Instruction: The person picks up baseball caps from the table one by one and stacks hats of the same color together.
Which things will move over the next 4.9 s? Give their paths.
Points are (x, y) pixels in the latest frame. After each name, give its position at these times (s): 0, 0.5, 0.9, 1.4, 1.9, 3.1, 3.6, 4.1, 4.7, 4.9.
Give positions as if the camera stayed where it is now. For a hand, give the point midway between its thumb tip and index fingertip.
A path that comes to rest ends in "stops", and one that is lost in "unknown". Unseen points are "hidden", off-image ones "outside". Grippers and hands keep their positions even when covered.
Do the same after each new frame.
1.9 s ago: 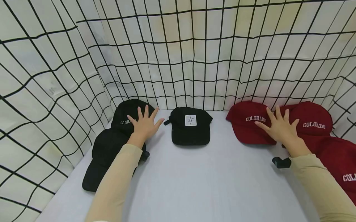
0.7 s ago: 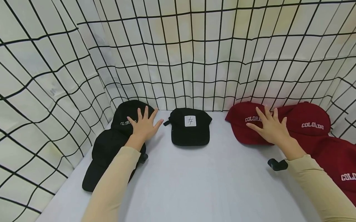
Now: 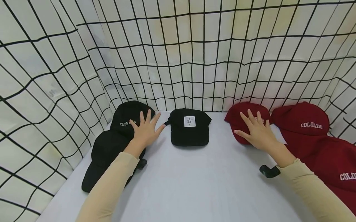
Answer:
right hand: (231, 122) (219, 128) (208, 131) (204, 129) (205, 126) (203, 127) (202, 127) stops

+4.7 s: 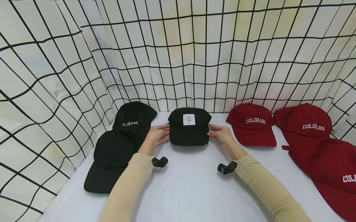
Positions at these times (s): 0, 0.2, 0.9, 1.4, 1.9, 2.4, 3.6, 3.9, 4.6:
black cap with white square patch: (189, 126) (189, 126) (187, 129) (187, 131) (186, 133) (184, 137) (177, 148) (177, 151) (175, 160)
left hand: (163, 128) (162, 128) (159, 129) (159, 131) (158, 133) (155, 136) (149, 143) (149, 145) (148, 152)
right hand: (202, 128) (201, 129) (200, 131) (200, 133) (200, 135) (199, 138) (195, 149) (194, 152) (194, 159)

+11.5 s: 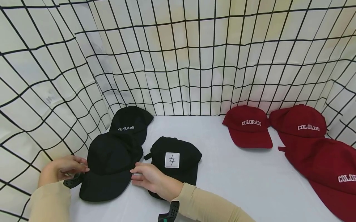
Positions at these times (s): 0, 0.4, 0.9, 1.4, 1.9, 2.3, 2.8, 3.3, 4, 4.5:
plain black cap: (110, 164) (110, 161) (110, 158) (112, 153) (113, 144) (117, 137) (123, 130) (133, 127) (144, 124) (152, 122)
left hand: (84, 167) (83, 163) (81, 158) (83, 154) (83, 144) (86, 137) (91, 132) (99, 128) (110, 126) (118, 126)
right hand: (126, 167) (127, 164) (128, 161) (128, 156) (131, 149) (136, 140) (142, 133) (152, 129) (164, 126) (174, 123)

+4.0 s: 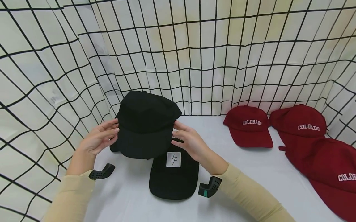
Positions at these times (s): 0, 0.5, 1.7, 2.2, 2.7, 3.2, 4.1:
plain black cap: (146, 123) (154, 122) (170, 124) (173, 129) (175, 134) (176, 137) (177, 141)
left hand: (112, 125) (121, 125) (137, 128) (140, 132) (144, 135) (144, 137) (147, 140)
right hand: (166, 126) (175, 123) (188, 128) (191, 132) (194, 138) (194, 141) (195, 147)

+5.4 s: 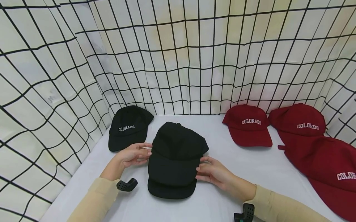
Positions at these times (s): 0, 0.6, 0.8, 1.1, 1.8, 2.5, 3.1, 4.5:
plain black cap: (175, 154) (173, 158) (172, 159) stops
left hand: (146, 149) (145, 152) (144, 154) (143, 155) (144, 156) (143, 156) (144, 156) (142, 163)
right hand: (191, 162) (189, 165) (189, 168) (189, 169) (189, 172) (190, 173) (192, 171) (188, 167)

